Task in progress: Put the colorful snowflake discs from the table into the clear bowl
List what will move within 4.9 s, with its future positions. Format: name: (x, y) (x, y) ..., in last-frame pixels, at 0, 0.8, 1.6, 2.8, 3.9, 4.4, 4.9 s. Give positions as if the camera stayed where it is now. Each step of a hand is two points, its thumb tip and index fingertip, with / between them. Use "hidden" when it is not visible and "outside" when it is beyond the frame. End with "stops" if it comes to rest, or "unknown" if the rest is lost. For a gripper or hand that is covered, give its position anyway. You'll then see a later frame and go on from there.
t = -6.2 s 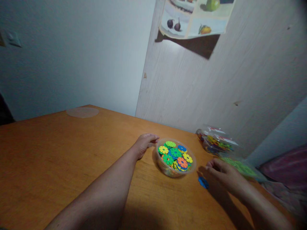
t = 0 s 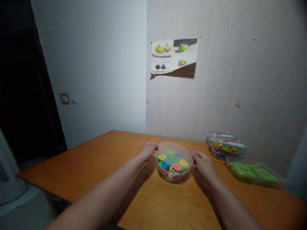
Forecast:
blue snowflake disc: (165, 165) (165, 165) (165, 165) (165, 165) (165, 165) (165, 165) (185, 176)
round translucent lid: (175, 156) (173, 160) (173, 161) (173, 162) (173, 162) (172, 160) (195, 171)
clear bowl of colorful discs: (173, 166) (173, 166) (173, 166) (173, 166) (173, 166) (173, 166) (195, 179)
left hand: (158, 147)/(158, 149) (158, 157)/(156, 159) (165, 153)/(165, 150) (165, 147)/(167, 150) (178, 147)/(177, 151) (152, 149)/(155, 155) (146, 180)/(146, 179)
right hand: (192, 153)/(190, 154) (187, 159)/(186, 158) (186, 157)/(184, 154) (187, 158)/(185, 154) (186, 157)/(184, 154) (185, 159)/(183, 162) (215, 174)/(213, 175)

